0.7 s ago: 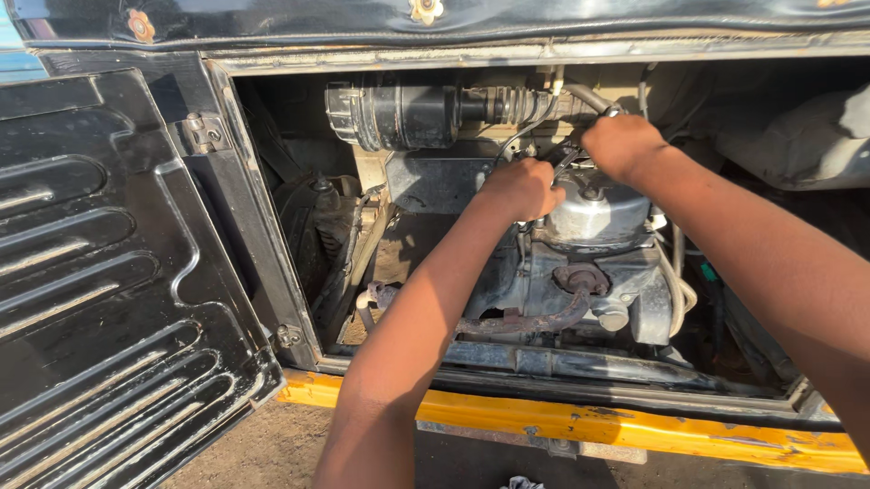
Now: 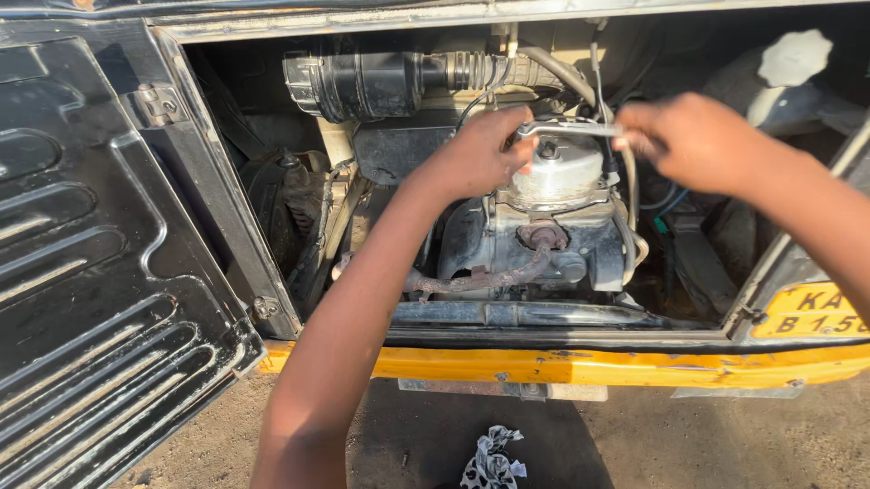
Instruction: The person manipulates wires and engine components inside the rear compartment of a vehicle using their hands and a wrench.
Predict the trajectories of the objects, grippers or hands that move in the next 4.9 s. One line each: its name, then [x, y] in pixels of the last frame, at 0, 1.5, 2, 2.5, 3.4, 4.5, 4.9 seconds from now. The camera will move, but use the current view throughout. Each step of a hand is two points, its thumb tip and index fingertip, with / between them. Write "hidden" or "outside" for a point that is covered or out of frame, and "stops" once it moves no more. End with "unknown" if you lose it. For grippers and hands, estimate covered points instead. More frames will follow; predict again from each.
left hand: [535, 146]/[530, 130] [515, 149]/[499, 148] [516, 153]/[510, 146] [515, 142]/[501, 140] [498, 135]/[489, 128] [522, 140]/[507, 135] [514, 145]/[504, 141]

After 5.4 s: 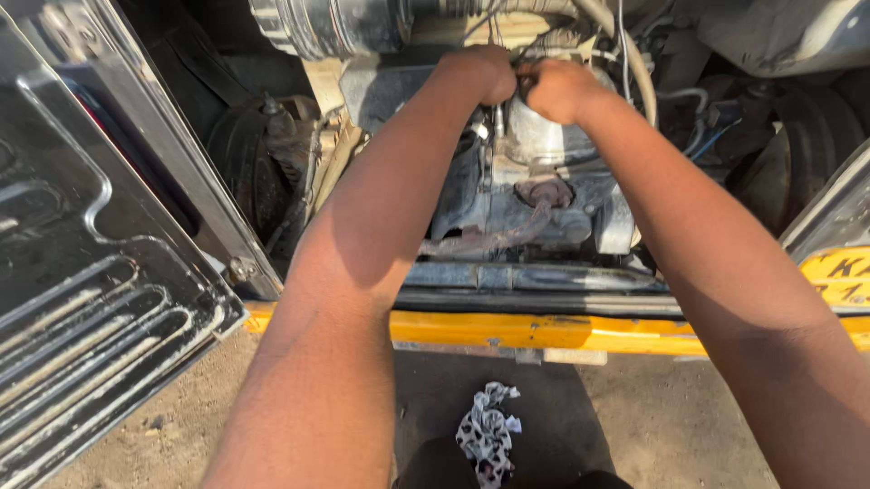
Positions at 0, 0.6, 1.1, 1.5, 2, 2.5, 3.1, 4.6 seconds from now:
left hand: [500, 88]/[490, 78] [509, 87]/[501, 78] [503, 107]/[503, 103] [500, 102]/[486, 99] [517, 96]/[512, 82] [518, 93]/[510, 85] [512, 80]/[500, 79] [512, 100]/[502, 100]
right hand: [530, 92]/[519, 70] [527, 91]/[516, 79] [527, 94]/[520, 78] [528, 93]/[513, 90] [524, 95]/[517, 79] [523, 95]/[525, 83] [518, 93]/[511, 80] [496, 79]/[513, 77]

